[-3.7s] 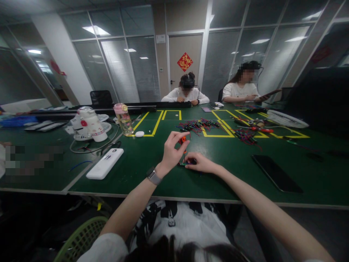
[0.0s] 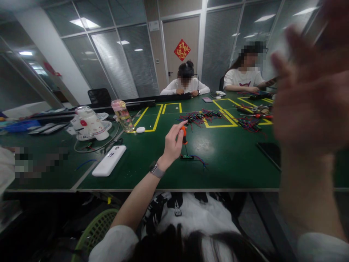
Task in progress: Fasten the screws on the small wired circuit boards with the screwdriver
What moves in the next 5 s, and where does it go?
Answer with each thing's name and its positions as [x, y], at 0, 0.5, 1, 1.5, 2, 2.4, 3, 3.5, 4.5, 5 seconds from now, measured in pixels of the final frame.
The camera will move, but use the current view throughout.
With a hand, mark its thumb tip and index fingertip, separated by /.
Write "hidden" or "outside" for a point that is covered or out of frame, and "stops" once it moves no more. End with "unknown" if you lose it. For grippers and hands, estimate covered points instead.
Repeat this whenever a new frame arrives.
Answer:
left hand: [183, 131]/[187, 122] [186, 132]/[188, 122] [185, 132]/[191, 123] [188, 132]/[191, 126] [188, 133]/[190, 123] [192, 139]/[193, 125] [192, 139]/[192, 125] [190, 137]/[191, 121] [191, 134]/[191, 127] [189, 133]/[191, 121]

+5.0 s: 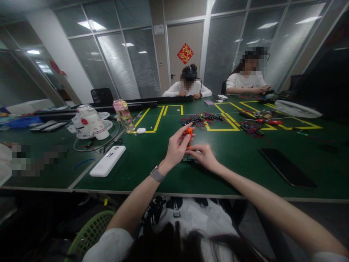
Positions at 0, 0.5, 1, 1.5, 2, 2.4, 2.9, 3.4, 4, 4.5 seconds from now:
left hand: [191, 136]/[193, 124] [190, 134]/[194, 124] [194, 136]/[194, 129] [192, 134]/[195, 127] [191, 135]/[196, 128] [196, 137]/[195, 133] [191, 129]/[196, 129] [196, 133]/[195, 134] [190, 131]/[191, 126] [188, 130]/[194, 125]
right hand: [186, 151]/[185, 153] [186, 151]/[185, 156] [185, 152]/[185, 153] [186, 152]/[185, 155] [187, 153]/[185, 155] [187, 153]/[185, 156] [187, 152]/[184, 155] [184, 152]/[190, 156] [184, 150]/[184, 152] [183, 147]/[186, 145]

